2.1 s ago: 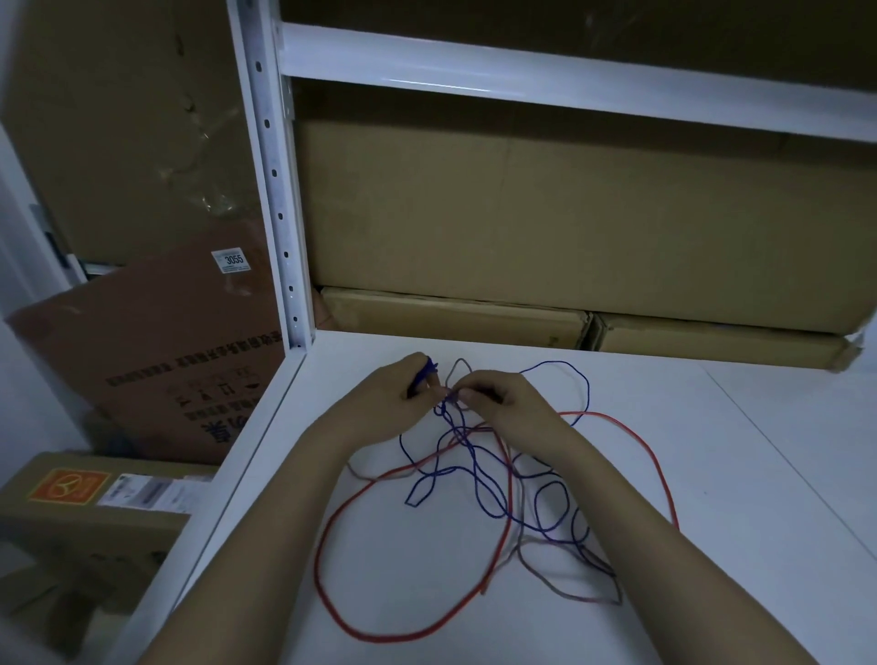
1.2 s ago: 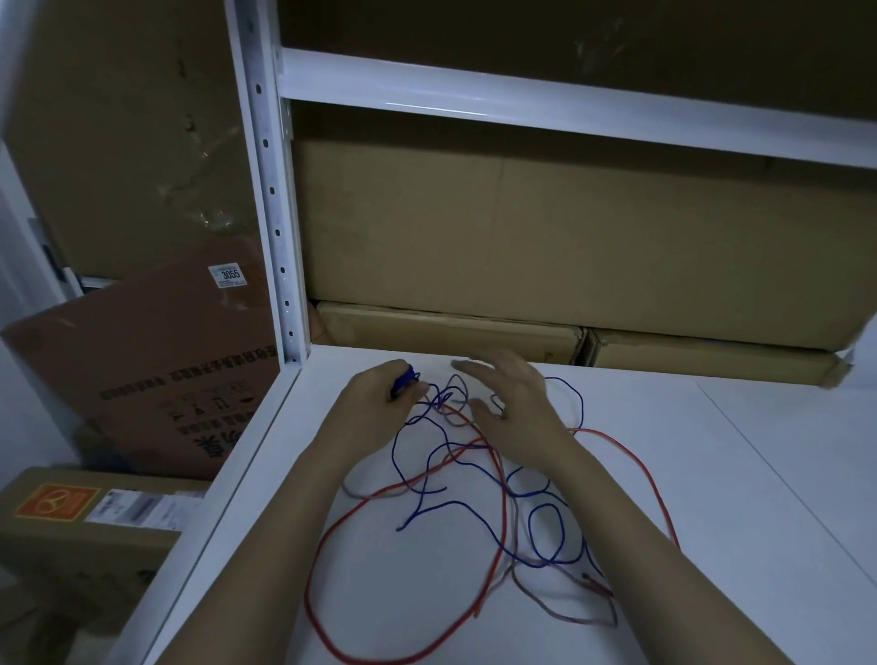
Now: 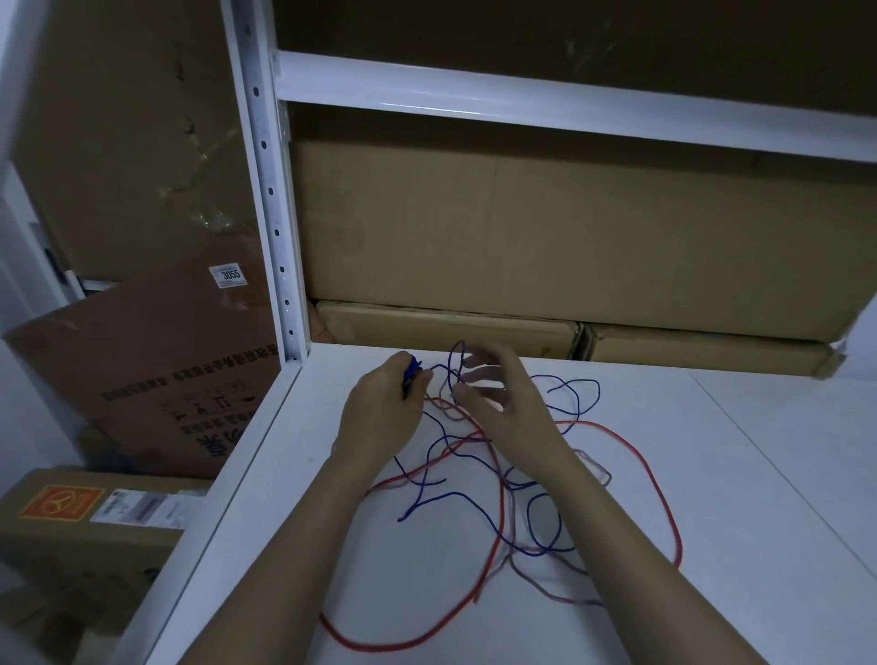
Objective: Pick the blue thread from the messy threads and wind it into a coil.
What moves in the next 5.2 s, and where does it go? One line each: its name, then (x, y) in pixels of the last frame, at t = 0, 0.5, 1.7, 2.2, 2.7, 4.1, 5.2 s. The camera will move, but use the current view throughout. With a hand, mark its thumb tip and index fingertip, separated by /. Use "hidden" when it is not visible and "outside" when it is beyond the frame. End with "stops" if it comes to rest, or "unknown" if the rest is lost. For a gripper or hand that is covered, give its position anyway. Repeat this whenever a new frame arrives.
blue thread coil: (415, 370) (418, 365) (435, 370) (410, 358) (415, 339) (412, 344) (421, 340)
left hand: (423, 368)/(406, 390) (431, 359)/(411, 385) (447, 372)/(435, 390) (416, 351)/(406, 379) (418, 343)/(410, 366) (425, 372)/(424, 364) (435, 345)/(428, 355)
right hand: (447, 385)/(458, 348) (449, 410)/(456, 388) (458, 356)/(458, 354) (472, 368)/(470, 367) (456, 351)/(451, 305) (443, 385)/(441, 385) (480, 411)/(486, 422)

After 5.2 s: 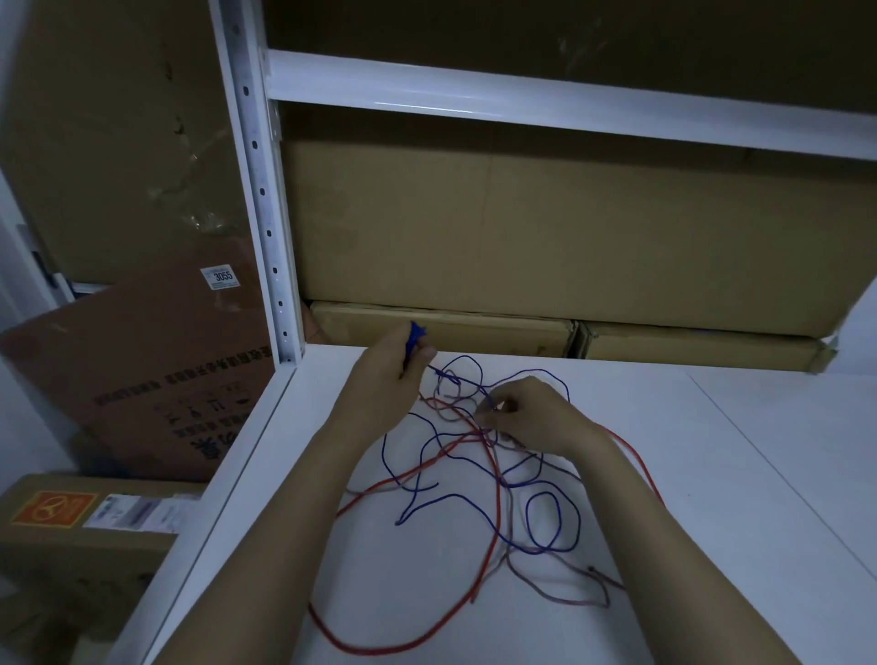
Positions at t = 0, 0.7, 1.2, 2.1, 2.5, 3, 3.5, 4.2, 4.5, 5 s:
blue thread coil: (415, 340) (396, 333) (414, 327) (428, 298) (409, 295) (398, 314) (384, 312) (419, 372) (397, 324) (409, 275)
left hand: (429, 345)/(422, 356) (412, 337)/(411, 345) (432, 327)/(432, 339) (441, 302)/(428, 322) (418, 283)/(429, 314) (396, 296)/(407, 332) (375, 289)/(401, 289) (447, 368)/(423, 388) (395, 302)/(399, 337) (400, 248)/(413, 288)
right hand: (476, 411)/(482, 422) (423, 382)/(405, 358) (420, 372)/(409, 352) (510, 187)/(514, 181) (472, 313)/(459, 318) (511, 265)/(521, 312) (444, 347)/(455, 377) (446, 363)/(443, 371) (492, 367)/(489, 378) (532, 174)/(515, 180)

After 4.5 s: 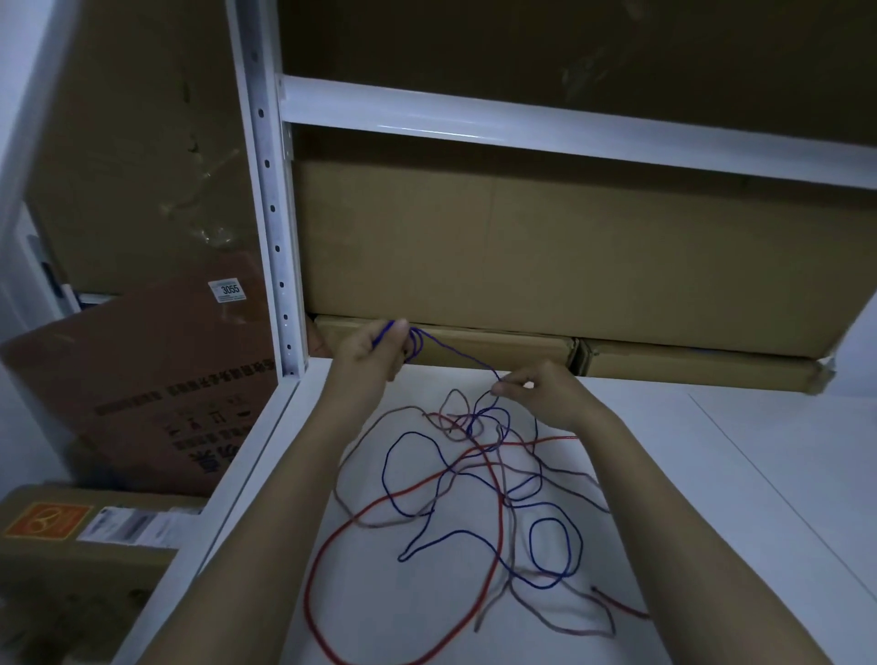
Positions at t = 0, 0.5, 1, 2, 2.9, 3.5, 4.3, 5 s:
blue thread coil: (403, 340) (416, 292) (408, 317) (436, 381) (420, 407) (371, 341) (424, 352) (436, 396)
left hand: (401, 318)/(406, 353) (408, 266)/(420, 305) (393, 277)/(414, 308) (417, 352)/(454, 384) (442, 402)/(408, 423) (387, 332)/(375, 362) (413, 336)/(435, 347) (430, 355)/(453, 409)
right hand: (495, 383)/(492, 394) (537, 198)/(520, 203) (495, 292)/(485, 307) (462, 347)/(454, 357) (514, 391)/(495, 391) (558, 378)/(542, 366) (450, 372)/(434, 376) (449, 383)/(452, 387)

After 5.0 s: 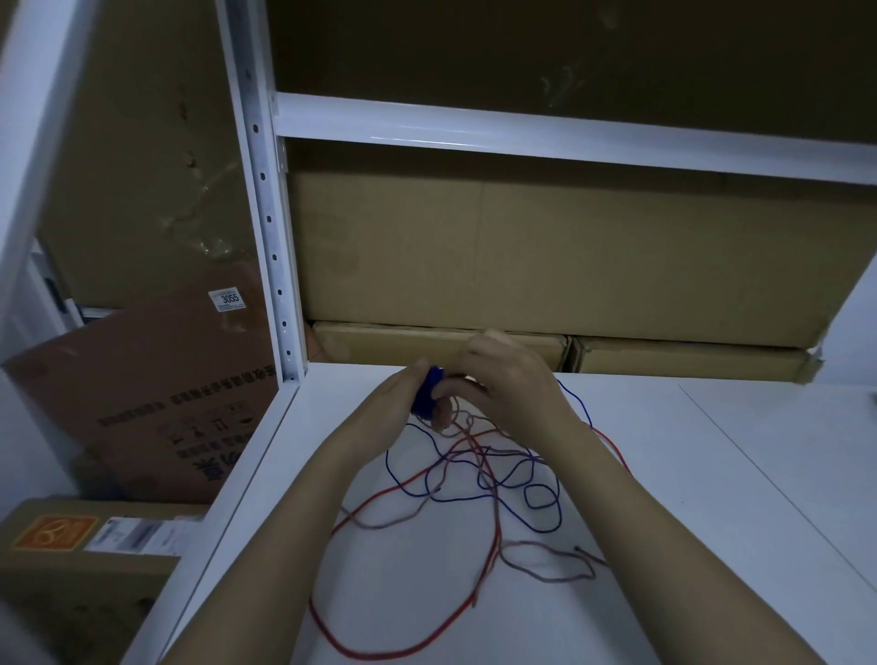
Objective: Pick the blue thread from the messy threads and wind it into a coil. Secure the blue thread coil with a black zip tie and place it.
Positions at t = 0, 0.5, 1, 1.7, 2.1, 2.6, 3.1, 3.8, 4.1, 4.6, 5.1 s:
blue thread coil: (429, 392) (438, 404) (444, 392) (444, 403) (444, 401) (488, 443) (752, 647) outside outside outside outside
left hand: (422, 353)/(446, 404) (434, 358)/(443, 411) (444, 356)/(451, 397) (433, 375)/(445, 393) (429, 369)/(440, 394) (487, 427)/(468, 442) (737, 613)/(712, 599) outside outside outside outside
right hand: (440, 379)/(443, 382) (451, 377)/(444, 382) (461, 366)/(454, 369) (460, 376)/(450, 375) (454, 391)/(436, 378) (509, 430)/(488, 420) (807, 627)/(739, 619) outside outside outside outside

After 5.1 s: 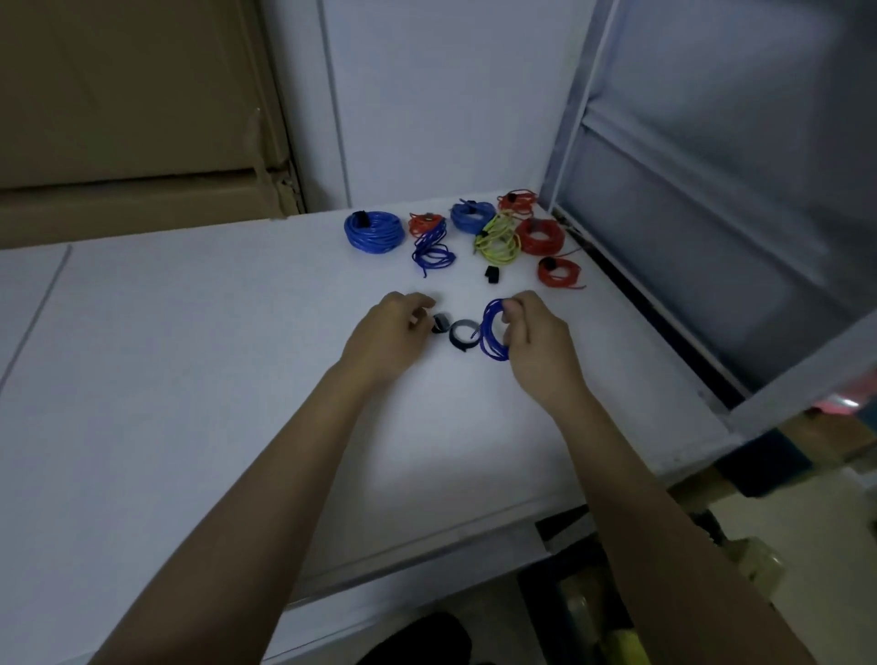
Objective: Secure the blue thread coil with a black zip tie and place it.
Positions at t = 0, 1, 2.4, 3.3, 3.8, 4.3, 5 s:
blue thread coil: (496, 329) (419, 285) (406, 310) (393, 315) (405, 320) (402, 319) (409, 320)
gray-black strap tie: (440, 324) hidden (397, 275) (391, 284) (401, 286) (402, 289) (414, 286)
left hand: (424, 315)/(431, 298) (404, 307)/(412, 302) (389, 287)/(396, 275) (382, 293)/(388, 278) (407, 304)/(416, 287) (400, 308)/(415, 284) (407, 303)/(399, 277)
right hand: (512, 309)/(499, 314) (428, 253)/(420, 266) (409, 281)/(405, 297) (410, 290)/(401, 279) (401, 299)/(409, 289) (406, 297)/(401, 285) (422, 262)/(413, 272)

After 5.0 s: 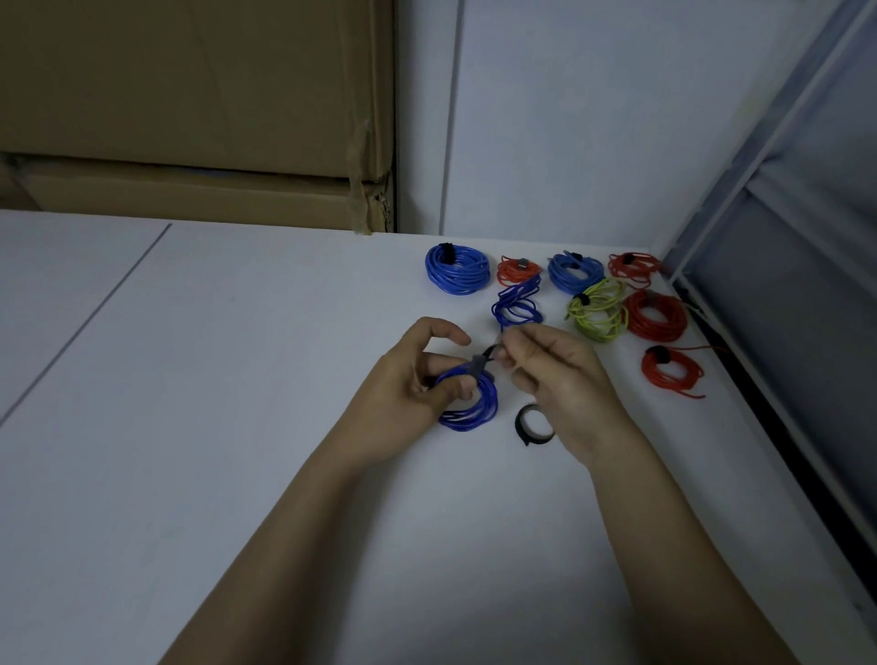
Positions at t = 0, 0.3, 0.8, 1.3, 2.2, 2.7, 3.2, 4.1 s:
blue thread coil: (466, 399) (476, 403) (471, 392) (468, 387) (459, 390) (455, 396) (463, 383) (462, 381)
gray-black strap tie: (482, 361) (491, 356) (485, 334) (486, 336) (469, 369) (464, 373) (476, 357) (471, 353)
left hand: (470, 376)/(467, 345) (479, 383)/(480, 378) (470, 373)/(484, 356) (467, 365)/(491, 356) (453, 362)/(443, 347) (452, 362)/(459, 333) (468, 370)/(468, 322) (445, 322)/(466, 320)
right hand: (500, 335)/(485, 345) (507, 329)/(486, 328) (492, 357)/(491, 316) (494, 369)/(485, 318) (481, 358)/(467, 341) (482, 363)/(462, 350) (487, 356)/(476, 326) (488, 359)/(483, 340)

